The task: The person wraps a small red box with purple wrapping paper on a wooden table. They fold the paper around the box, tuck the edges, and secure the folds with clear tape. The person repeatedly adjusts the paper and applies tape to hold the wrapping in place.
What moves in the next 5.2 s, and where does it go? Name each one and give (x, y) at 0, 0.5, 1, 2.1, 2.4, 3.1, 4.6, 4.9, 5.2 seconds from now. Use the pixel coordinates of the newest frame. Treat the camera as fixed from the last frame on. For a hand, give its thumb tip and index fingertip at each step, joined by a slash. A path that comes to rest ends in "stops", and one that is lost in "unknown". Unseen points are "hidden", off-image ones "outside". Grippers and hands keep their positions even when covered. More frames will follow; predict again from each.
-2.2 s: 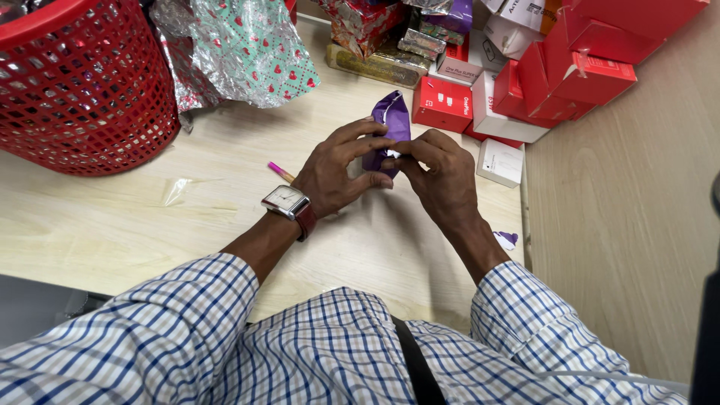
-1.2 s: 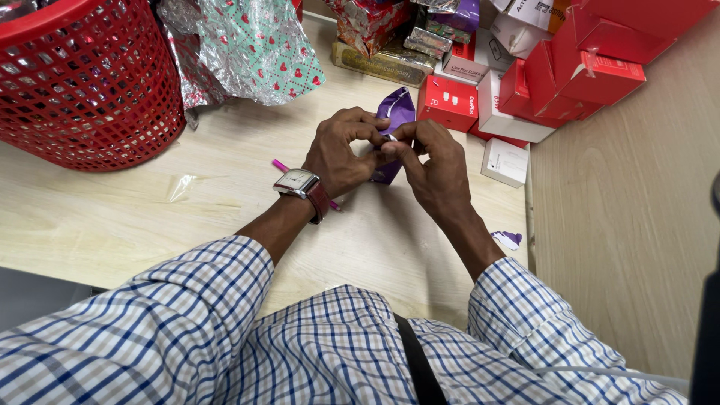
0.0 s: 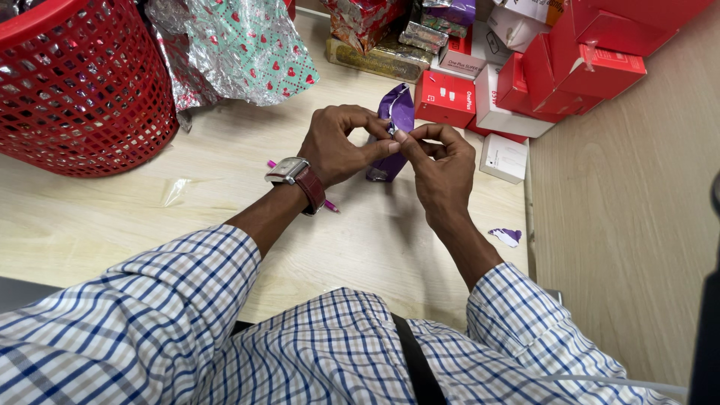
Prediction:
box wrapped in purple paper: (390, 133) (391, 133) (391, 148) (391, 161) (393, 160) (396, 135) (383, 152) stops
pink and orange pen: (303, 187) (303, 187) (303, 187) (303, 187) (303, 187) (303, 187) (298, 197) (289, 202) (279, 213)
left hand: (393, 149)/(385, 141) (397, 134)/(394, 99) (398, 148)/(404, 114) (401, 153)/(405, 124) (402, 154)/(405, 127) (398, 126)/(370, 84) (281, 240)/(314, 190) (273, 241)/(317, 196) (281, 235)/(315, 212)
right hand: (400, 137)/(410, 137) (405, 141)/(433, 130) (402, 135)/(402, 113) (402, 123)/(401, 118) (400, 112)/(404, 117) (435, 118)/(442, 115) (327, 226)/(333, 219) (333, 215)/(334, 203) (335, 224)/(337, 219)

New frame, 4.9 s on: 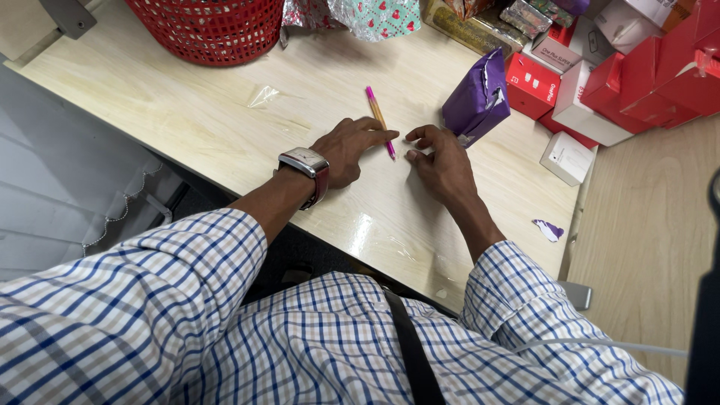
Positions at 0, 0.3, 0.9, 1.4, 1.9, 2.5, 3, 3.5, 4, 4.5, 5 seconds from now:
box wrapped in purple paper: (477, 100) (477, 100) (477, 100) (477, 100) (477, 100) (477, 100) (495, 95) stops
pink and orange pen: (380, 123) (368, 131) (376, 128) (376, 129) (375, 129) stops
small piece of clear tape: hidden hidden hidden (404, 159) (409, 147) (444, 134) (534, 116) (538, 91) (523, 86) (512, 88) (513, 89)
left hand: (346, 164)/(398, 131) (352, 161)/(389, 147) (355, 159)/(376, 144) (361, 161)/(381, 140) (388, 155)/(390, 123) (438, 136)/(435, 106) (522, 95)/(475, 35) (511, 82)/(495, 58) (514, 83)/(499, 60) (513, 78)/(499, 60) (515, 91)/(504, 57)
right hand: (406, 154)/(409, 144) (405, 164)/(407, 160) (402, 162)/(408, 154) (404, 155)/(410, 151) (414, 139)/(414, 145) (446, 141)/(449, 137) (531, 121)/(534, 118) (551, 98)/(538, 105) (529, 86)/(521, 101) (515, 92)/(537, 82) (519, 91)/(563, 91)

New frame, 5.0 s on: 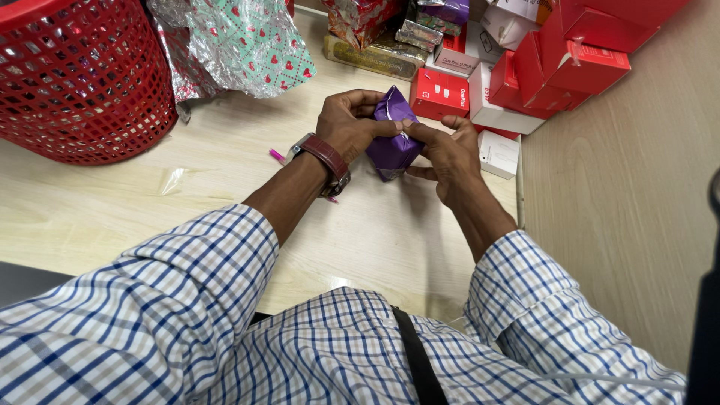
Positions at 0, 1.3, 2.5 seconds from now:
box wrapped in purple paper: (394, 135) (382, 156) (382, 156)
left hand: (400, 130)/(386, 101) (233, 171)/(231, 165) (169, 205)/(168, 208)
right hand: (405, 129)/(445, 118) (330, 186)/(334, 208) (222, 210)/(227, 212)

